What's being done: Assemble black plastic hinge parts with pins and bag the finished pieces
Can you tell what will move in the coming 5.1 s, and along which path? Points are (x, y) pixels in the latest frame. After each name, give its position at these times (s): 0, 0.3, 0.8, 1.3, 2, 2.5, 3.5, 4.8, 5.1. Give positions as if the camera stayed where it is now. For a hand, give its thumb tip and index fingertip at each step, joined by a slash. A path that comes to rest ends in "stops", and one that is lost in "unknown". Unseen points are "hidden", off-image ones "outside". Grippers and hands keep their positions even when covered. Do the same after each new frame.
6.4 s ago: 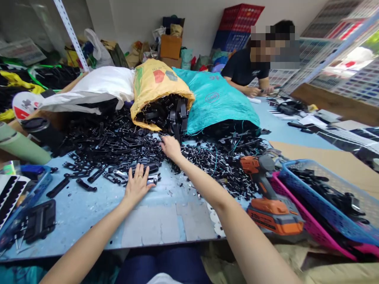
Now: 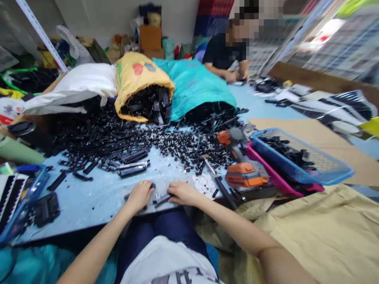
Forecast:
wide black plastic hinge base: (140, 192) (139, 191) (138, 192) (153, 189) stops
long forked black hinge arm: (164, 198) (162, 198) (160, 191) (174, 190) (179, 190) (179, 190) (173, 190) (183, 189) (184, 191)
left hand: (152, 188)/(154, 183) (155, 189)/(155, 182) (157, 196)/(153, 185) (165, 162)/(169, 158) (133, 172)/(134, 174) (137, 190)/(136, 189) (138, 188)/(135, 189) (149, 198)/(146, 203) (148, 198)/(146, 203)
right hand: (169, 201)/(170, 195) (165, 198)/(168, 193) (161, 192)/(164, 189) (174, 195)/(174, 188) (174, 156)/(173, 154) (167, 176)/(169, 172) (167, 186)/(163, 183) (147, 191)/(133, 189) (149, 191)/(134, 188)

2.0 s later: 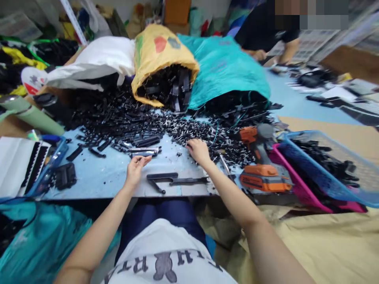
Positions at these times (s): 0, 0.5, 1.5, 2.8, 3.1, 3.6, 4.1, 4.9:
wide black plastic hinge base: (162, 177) (162, 177) (160, 178) (161, 176) (161, 177) (159, 179) (165, 177) (169, 239)
long forked black hinge arm: (189, 181) (189, 181) (181, 181) (192, 182) (192, 184) (191, 184) (182, 183) (190, 239)
left hand: (145, 158)/(146, 160) (147, 175)/(145, 175) (148, 174)/(145, 174) (157, 185)/(153, 189) (156, 184)/(153, 189) (157, 187)/(155, 186) (163, 188)/(166, 177) (157, 214)/(159, 225)
right hand: (187, 148)/(186, 146) (178, 167)/(181, 163) (177, 177)/(173, 173) (156, 178)/(143, 174) (158, 179)/(144, 174) (163, 184)/(153, 175) (180, 188)/(179, 175) (196, 247)/(192, 222)

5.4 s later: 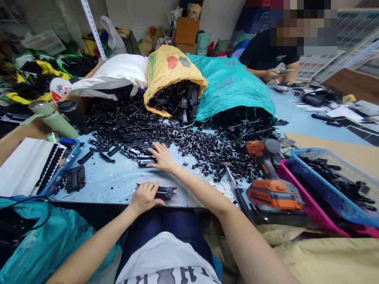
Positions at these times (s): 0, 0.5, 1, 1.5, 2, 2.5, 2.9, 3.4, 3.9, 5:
black plastic hinge assembly: (148, 163) (153, 159) stops
wide black plastic hinge base: (157, 192) (156, 176) (156, 165) stops
wide black plastic hinge base: hidden hidden hidden (195, 115) (173, 189) (175, 184) (173, 194) (172, 187) (166, 177) (162, 184)
short black plastic hinge link: hidden hidden hidden hidden (121, 157) (160, 176) (142, 174) (159, 182) (158, 179) (154, 194)
black plastic hinge assembly: (148, 154) (155, 150) (159, 148) stops
left hand: (166, 206)/(160, 185) (163, 182)/(160, 169) (163, 169)/(162, 157) (124, 148)/(126, 145) (128, 162)/(121, 155) (162, 179)/(163, 170) (144, 177)/(144, 167) (160, 186)/(161, 176) (156, 185)/(158, 173) (150, 182)/(144, 176)
right hand: (147, 169)/(149, 156) (151, 160)/(155, 147) (182, 119)/(188, 112) (198, 119)/(199, 118) (183, 192)/(177, 182) (173, 172)/(167, 165) (176, 203)/(165, 201) (172, 174)/(167, 168) (164, 182)/(160, 166) (174, 154)/(174, 150)

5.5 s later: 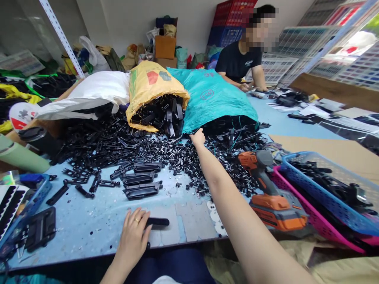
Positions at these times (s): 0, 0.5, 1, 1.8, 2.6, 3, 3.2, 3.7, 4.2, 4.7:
wide black plastic hinge base: (153, 222) (147, 232) (146, 236) (145, 240) (141, 252) (138, 252) (142, 252) (154, 260) (152, 245) (154, 234)
long forked black hinge arm: hidden (202, 137) (178, 229) (175, 221) (176, 228) (173, 229) (175, 228) (193, 223) (187, 222) (175, 220)
left hand: (148, 226)/(151, 214) (152, 221)/(159, 214) (156, 223)/(160, 213) (174, 233)/(167, 213) (132, 222)/(129, 217) (134, 220)/(135, 214) (135, 220)/(135, 213) (136, 230)/(141, 223) (159, 234)/(164, 219) (169, 229)/(169, 215)
right hand: (191, 136)/(198, 132) (199, 143)/(200, 144) (185, 236)/(184, 225) (180, 229)/(184, 218) (174, 215)/(171, 214) (173, 222)/(167, 218) (170, 222)/(166, 218) (143, 234)/(140, 226) (174, 232)/(169, 216) (176, 233)/(169, 214)

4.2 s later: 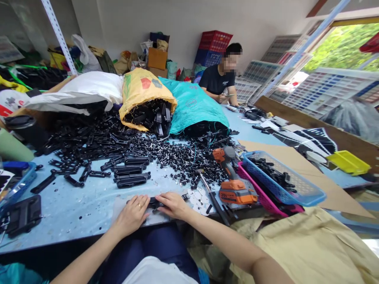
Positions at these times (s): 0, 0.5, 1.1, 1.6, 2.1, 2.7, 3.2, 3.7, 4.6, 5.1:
black plastic hinge assembly: (128, 170) (128, 170) (128, 170) (128, 170) (120, 167) hidden hidden (125, 166) stops
wide black plastic hinge base: (131, 181) (131, 181) (131, 181) (131, 181) (124, 177) stops
wide black plastic hinge base: (146, 203) (146, 202) (158, 264) (140, 203) (117, 187) (124, 185) stops
long forked black hinge arm: (172, 201) (162, 202) (176, 260) hidden hidden hidden hidden hidden hidden hidden
wide black plastic hinge base: hidden hidden hidden hidden hidden hidden hidden (160, 179) (165, 204) (162, 190)
short black plastic hinge link: hidden hidden hidden hidden hidden hidden hidden hidden (119, 193) (135, 196)
black plastic hinge assembly: (136, 161) (136, 161) (136, 161) (136, 161) (125, 159) hidden hidden hidden hidden hidden
left hand: (148, 212)/(152, 201) (156, 209)/(156, 198) (145, 245)/(150, 251) (150, 224)/(145, 193) (133, 192)/(125, 174) (135, 163)/(128, 155) (145, 158)/(137, 152) (109, 152)/(114, 146) (128, 193)/(122, 187) (137, 197)/(138, 194)
right hand: (161, 210)/(157, 198) (162, 212)/(156, 198) (177, 260)/(176, 246) (145, 166)/(145, 162) (126, 164)/(132, 157) (158, 138)/(160, 133) (165, 134)/(167, 135) (167, 187)/(168, 183) (163, 194)/(163, 193) (161, 195)/(162, 183)

